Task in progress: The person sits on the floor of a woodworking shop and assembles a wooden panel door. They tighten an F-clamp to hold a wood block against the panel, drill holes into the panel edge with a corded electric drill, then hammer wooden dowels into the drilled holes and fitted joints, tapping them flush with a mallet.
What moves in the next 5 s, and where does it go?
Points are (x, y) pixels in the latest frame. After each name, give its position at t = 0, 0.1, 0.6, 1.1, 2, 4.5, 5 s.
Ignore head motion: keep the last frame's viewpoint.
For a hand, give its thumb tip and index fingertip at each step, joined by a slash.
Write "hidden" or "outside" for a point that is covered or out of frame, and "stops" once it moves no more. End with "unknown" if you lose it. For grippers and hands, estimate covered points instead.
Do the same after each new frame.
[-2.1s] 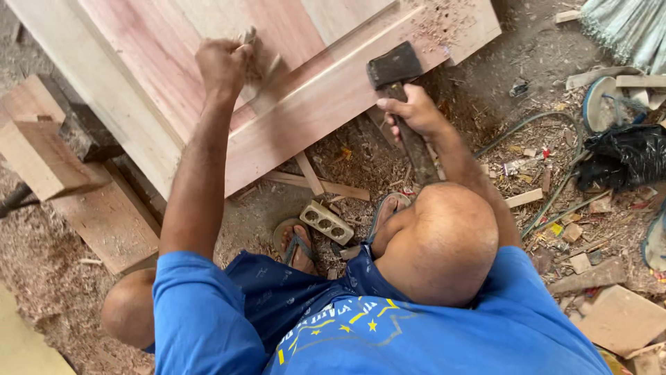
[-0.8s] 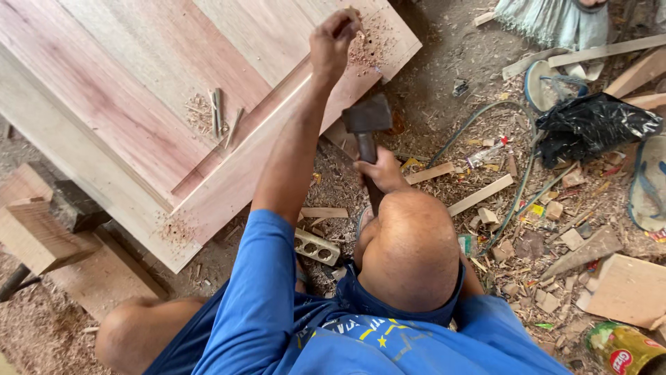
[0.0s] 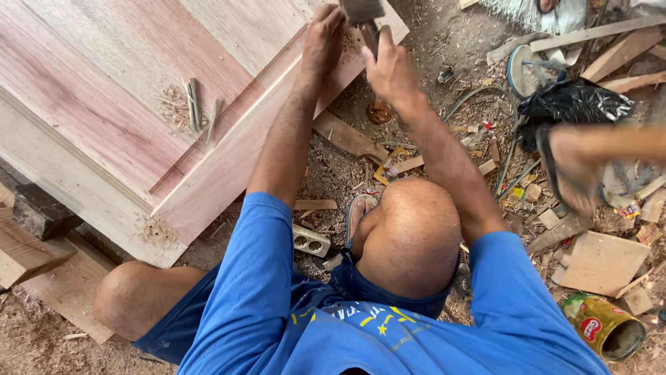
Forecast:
hatchet with dark head and wooden handle: (370, 34) (379, 18) (376, 25) (371, 42) (537, 20) (373, 155) (420, 113)
thin wooden dowel: (341, 12) (343, 13) hidden hidden (354, 27) hidden hidden
left hand: (355, 7)/(360, 0) (352, 2)/outside (307, 73)/(281, 51) stops
right hand: (366, 33)/(377, 19) (371, 32)/(380, 18) (373, 39)/(379, 28) (368, 52)/(373, 45) outside (364, 172)/(376, 158) (404, 116)/(404, 118)

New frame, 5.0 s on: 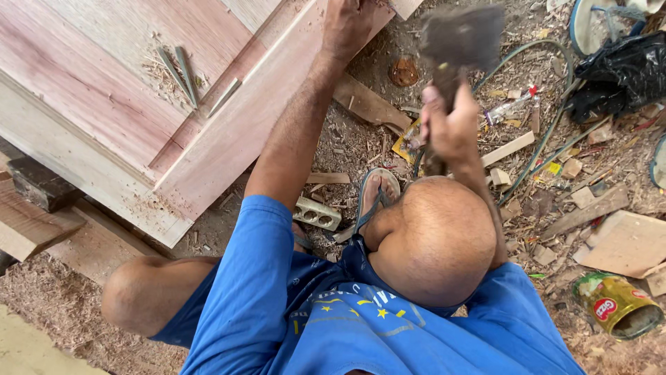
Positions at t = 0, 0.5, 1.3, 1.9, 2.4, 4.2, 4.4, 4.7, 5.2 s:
hatchet with dark head and wooden handle: (450, 83) (435, 13) (497, 22) outside (443, 29) (527, 29) outside outside outside
thin wooden dowel: (173, 72) (173, 72) (173, 72) (173, 72) (173, 72) hidden outside hidden hidden
right hand: (429, 88)/(429, 87) (417, 18)/(427, 31) (478, 21)/(485, 23) outside/(541, 6) (427, 65)/(436, 60) (497, 63)/(491, 59) outside outside (436, 2)/(447, 6)

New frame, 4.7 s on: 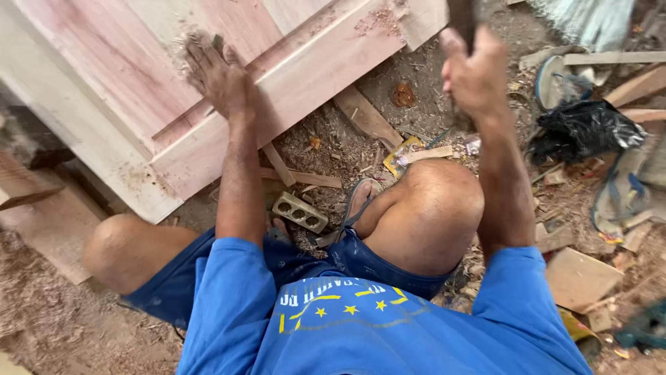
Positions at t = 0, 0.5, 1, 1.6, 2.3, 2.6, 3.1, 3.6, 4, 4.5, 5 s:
hatchet with dark head and wooden handle: (463, 31) (447, 29) (441, 32) (444, 38) (312, 61) (233, 64) (110, 139) (99, 112) (131, 94) (117, 100) (124, 112)
thin wooden dowel: (216, 44) (216, 44) (216, 44) (207, 56) (73, 181) (64, 198) hidden hidden hidden hidden hidden
left hand: (222, 45)/(188, 32) (218, 50)/(198, 30) (226, 58)/(200, 31) (215, 51)/(209, 39) (117, 157)/(111, 152) (123, 160)/(119, 153) (133, 148)/(120, 141) (142, 143)/(110, 134) (145, 174)/(146, 184) (136, 175)/(138, 178) (138, 176)/(142, 184)
right hand: (452, 38)/(453, 46) (434, 48)/(441, 53) (464, 39)/(478, 31) (449, 52)/(460, 39) (305, 89)/(310, 78) (232, 88)/(234, 72) (128, 159)/(111, 135) (110, 141)/(108, 122) (144, 117)/(147, 103) (140, 121)/(116, 93) (147, 133)/(138, 116)

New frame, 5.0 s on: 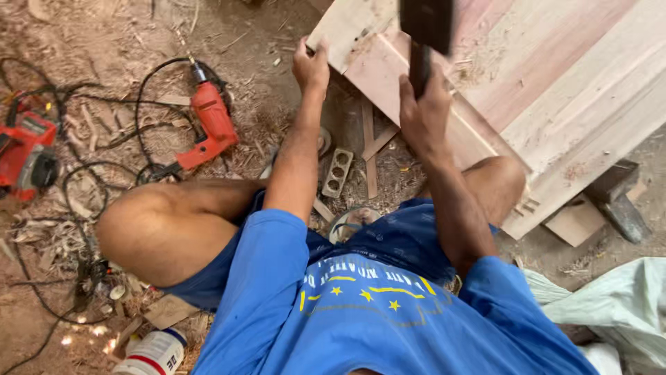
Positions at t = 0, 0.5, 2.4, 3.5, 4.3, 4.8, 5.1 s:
hatchet with dark head and wooden handle: (421, 54) (413, 92) (521, 124) (506, 103) (378, 66) (373, 73) (375, 63)
left hand: (324, 30)/(308, 25) (323, 45)/(302, 34) unknown
right hand: (405, 76)/(417, 64) (404, 108)/(417, 90) (442, 108)/(442, 98) (438, 105)/(436, 106) (372, 93)/(380, 87) (367, 102)/(378, 93) (374, 87)/(375, 90)

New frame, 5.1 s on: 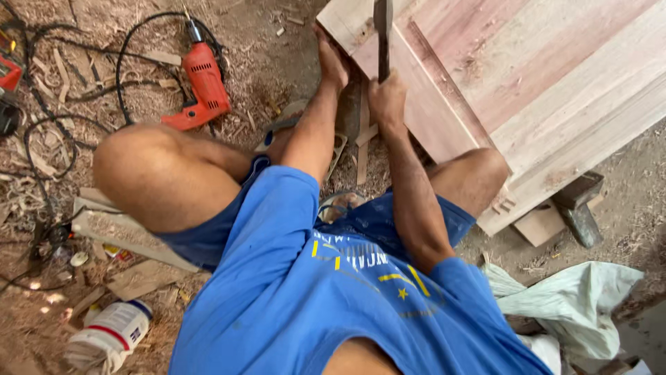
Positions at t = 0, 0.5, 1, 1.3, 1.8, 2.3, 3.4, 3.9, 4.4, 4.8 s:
hatchet with dark head and wooden handle: (383, 50) (371, 44) (373, 32) (369, 22) (317, 26) (362, 32) (368, 121) (387, 106) (408, 127) (403, 117)
left hand: (310, 5)/outside (350, 25)/(346, 27) (373, 59)/(379, 72) (362, 56)/(366, 71) (109, 191)/(115, 182) (71, 335)/(72, 337) unknown
right hand: (379, 74)/(379, 78) (367, 80)/(371, 74) (363, 65)/(363, 79) (357, 56)/(358, 69) (305, 44)/(312, 57) (352, 34)/(346, 45) (352, 127)/(357, 126) (368, 109)/(375, 107) (378, 118)/(382, 117) (377, 124)/(384, 116)

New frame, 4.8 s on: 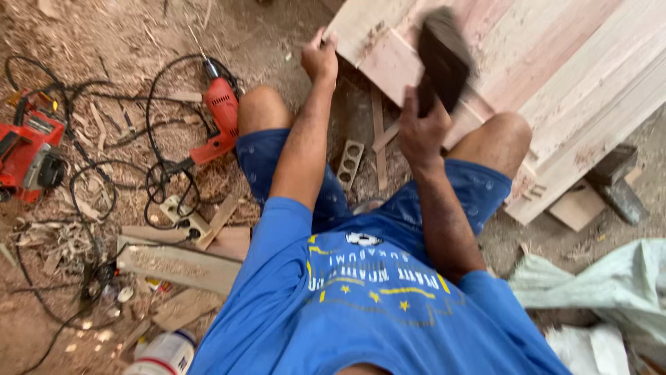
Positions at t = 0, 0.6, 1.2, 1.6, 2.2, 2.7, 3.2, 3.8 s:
hatchet with dark head and wooden handle: (434, 81) (426, 125) (398, 74) (388, 85) (422, 85) (419, 111) (434, 112) (356, 118)
left hand: (336, 17)/(320, 6) (335, 22)/(325, 12) (337, 21)/(330, 11) (336, 19)/(327, 8) (337, 17)/(330, 3) (312, 28)/(327, 26) (319, 26)/(349, 16) (335, 110)/(354, 117)
right hand: (407, 94)/(413, 86) (408, 105)/(404, 102) (388, 88)/(390, 101) (390, 97)/(396, 104) (398, 105)/(402, 105) (395, 115)/(398, 111) (401, 100)/(402, 99) (341, 143)/(341, 146)

